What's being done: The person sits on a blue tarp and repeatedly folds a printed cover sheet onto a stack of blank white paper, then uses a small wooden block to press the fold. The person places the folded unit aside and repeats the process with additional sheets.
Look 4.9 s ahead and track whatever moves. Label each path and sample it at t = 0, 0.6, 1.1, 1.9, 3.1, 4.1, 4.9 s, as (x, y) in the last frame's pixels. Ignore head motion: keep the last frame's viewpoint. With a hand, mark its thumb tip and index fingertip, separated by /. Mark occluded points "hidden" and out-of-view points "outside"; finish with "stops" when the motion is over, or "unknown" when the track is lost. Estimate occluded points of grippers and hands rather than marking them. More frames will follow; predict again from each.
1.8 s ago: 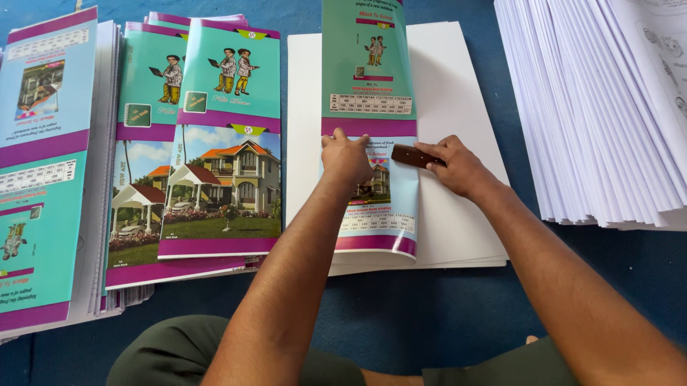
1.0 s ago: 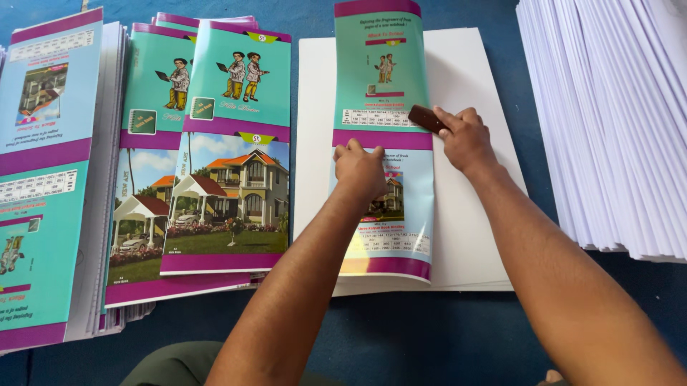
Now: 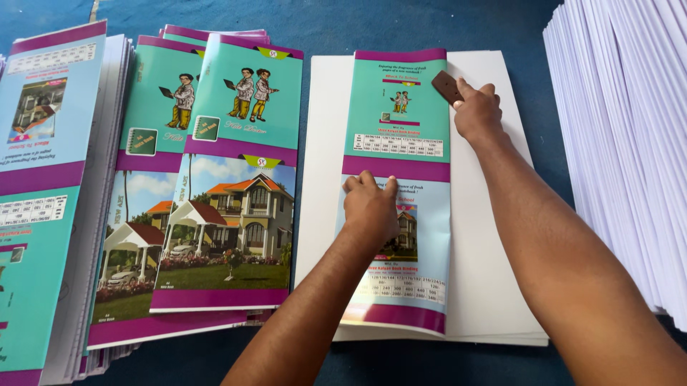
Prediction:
small brown wooden block: (449, 89) (456, 70) (449, 80) (439, 136) (435, 251) (443, 283) (508, 239)
left hand: (390, 223)/(391, 179) (386, 231)/(388, 184) (391, 228)/(390, 180) (392, 215)/(390, 172) (386, 205)/(378, 175) (382, 215)/(375, 194) (455, 246)/(420, 209)
right hand: (457, 103)/(458, 78) (462, 85)/(470, 62) (457, 94)/(462, 70) (446, 147)/(443, 121) (457, 256)/(434, 239) (469, 286)/(446, 272) (540, 210)/(553, 189)

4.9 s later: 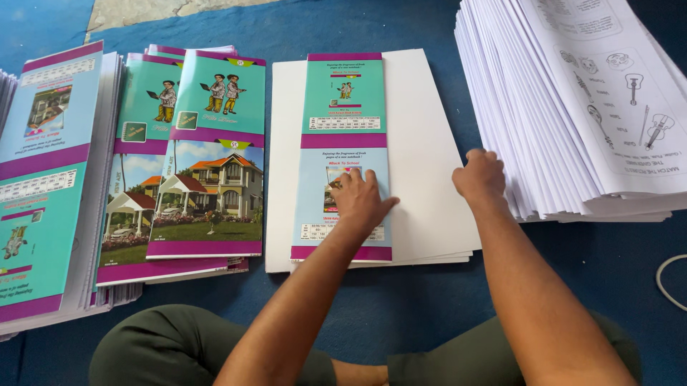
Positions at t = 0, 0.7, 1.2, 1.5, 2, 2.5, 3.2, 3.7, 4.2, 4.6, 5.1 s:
small brown wooden block: (435, 196) (476, 164) (459, 173) stops
teal and purple printed cover sheet with white back: (343, 142) (326, 136) (299, 123) (278, 110) (228, 127) (217, 137) stops
teal and purple printed cover sheet with white back: (404, 152) (404, 152) (404, 152) (404, 152) (404, 152) (404, 152) (356, 152) (349, 149) (358, 152) (350, 154) (369, 132)
left hand: (396, 203)/(367, 177) (361, 182)/(354, 181) (313, 160)/(310, 159) (273, 145)/(265, 124) (203, 149)/(196, 123) (181, 172)/(188, 163) (258, 177)/(259, 179) (280, 188)/(279, 195) (291, 198)/(284, 190) (298, 201)/(289, 181) (295, 199)/(291, 186)
right hand: (461, 170)/(471, 154) (438, 185)/(463, 179) (439, 184)/(465, 179) (440, 184)/(467, 178) (442, 185)/(469, 178) (443, 184)/(472, 169) (453, 172)/(460, 166) (454, 167)/(457, 163) (456, 168)/(473, 148) (429, 149)/(444, 134) (391, 157)/(377, 131)

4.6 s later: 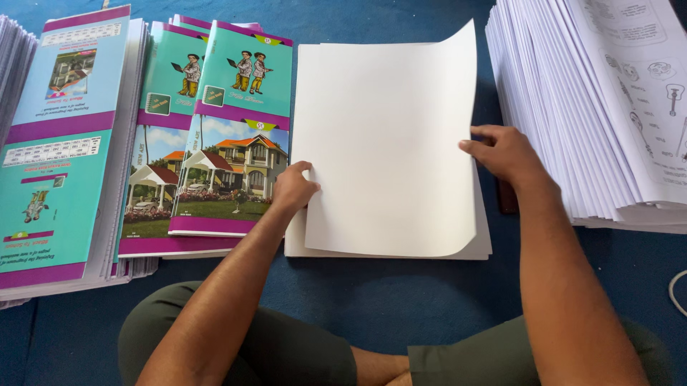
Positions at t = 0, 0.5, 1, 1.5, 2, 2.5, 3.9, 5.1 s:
teal and purple printed cover sheet with white back: (395, 145) (416, 124) (393, 114) (364, 113) (359, 116) (356, 124) (350, 128) (354, 133)
left hand: (317, 187)/(308, 167) (314, 186)/(310, 172) (336, 171)/(330, 172) (342, 161)/(339, 169) (338, 161)/(333, 167) (323, 172)/(304, 159) (310, 170)/(306, 161) (342, 196)/(340, 176)
right hand: (460, 146)/(474, 133) (419, 151)/(407, 124) (386, 164)/(385, 143) (352, 170)/(350, 153) (364, 148)/(388, 110) (357, 158)/(378, 119) (349, 163)/(371, 124) (350, 165)/(368, 134)

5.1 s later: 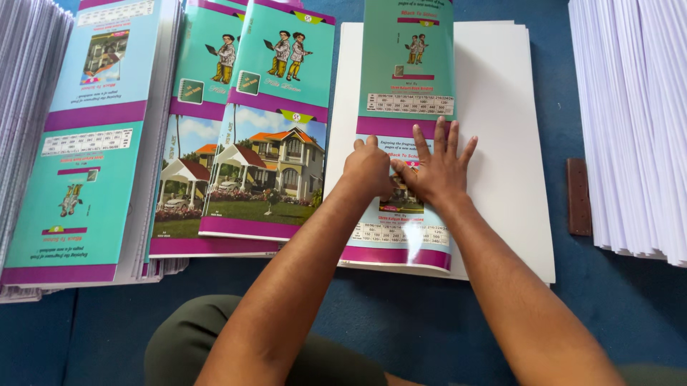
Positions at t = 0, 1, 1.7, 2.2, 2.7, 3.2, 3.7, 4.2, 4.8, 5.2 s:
small brown wooden block: (579, 196) (579, 196) (581, 164) (569, 168) (567, 148) (466, 157) (454, 154) (451, 111) (455, 70) (460, 50)
left hand: (382, 195)/(380, 173) (397, 196)/(390, 157) (397, 194)/(388, 153) (397, 194)/(388, 152) (399, 196)/(388, 150) (399, 196)/(388, 152) (398, 196)/(392, 153) (399, 191)/(403, 141) (403, 193)/(401, 147) (396, 204)/(399, 151)
right hand: (393, 162)/(416, 126) (455, 146)/(459, 123) (560, 185)/(576, 180) (560, 185)/(568, 186) (572, 153)/(577, 154) (470, 166)/(469, 138) (457, 163)/(455, 142) (454, 122)/(454, 100) (458, 83)/(462, 62) (463, 64)/(474, 44)

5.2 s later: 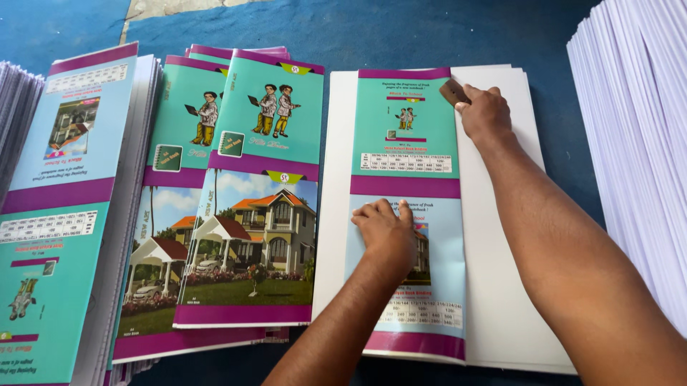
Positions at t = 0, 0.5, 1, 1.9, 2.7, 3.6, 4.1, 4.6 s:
small brown wooden block: (455, 94) (457, 87) (451, 113) (452, 199) (456, 294) (490, 300) (558, 218) hidden
teal and purple printed cover sheet with white back: (406, 187) (405, 191) (405, 183) (405, 176) (408, 176) (406, 177) (407, 179) (388, 170)
left hand: (400, 260)/(398, 201) (401, 264)/(397, 204) (399, 257)/(400, 196) (405, 251)/(392, 194) (408, 247)/(386, 192) (421, 240)/(422, 230) (469, 264)/(436, 218) (438, 238)/(420, 221)
right hand: (457, 105)/(467, 85) (458, 97)/(469, 85) (455, 123)/(457, 107) (463, 211)/(455, 190) (477, 295)/(456, 284) (491, 310)/(478, 288) (571, 238)/(574, 227) (522, 237)/(548, 227)

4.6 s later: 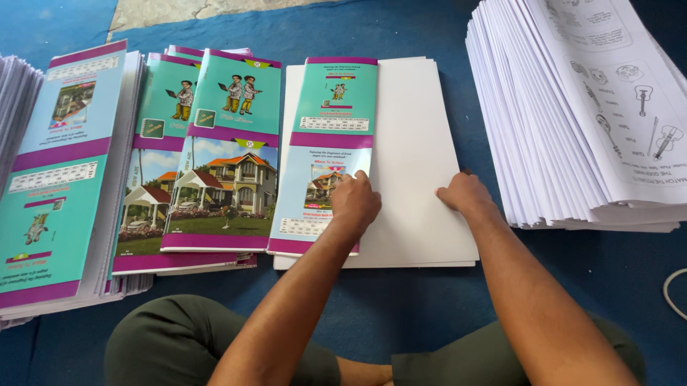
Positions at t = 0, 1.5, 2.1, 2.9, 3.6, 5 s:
teal and purple printed cover sheet with white back: (332, 142) (244, 126) (233, 140) (231, 146) stops
teal and purple printed cover sheet with white back: (389, 159) (389, 159) (389, 159) (368, 159) (369, 154) (383, 124)
left hand: (372, 194)/(359, 182) (214, 157)/(204, 155) (208, 187)/(177, 167) (262, 183)/(254, 169) (290, 187)/(281, 178) (328, 195)/(319, 188)
right hand: (437, 192)/(458, 184) (441, 191)/(463, 181) (442, 191)/(463, 184) (449, 179)/(465, 174) (456, 173)/(460, 169) (379, 175)/(376, 150)

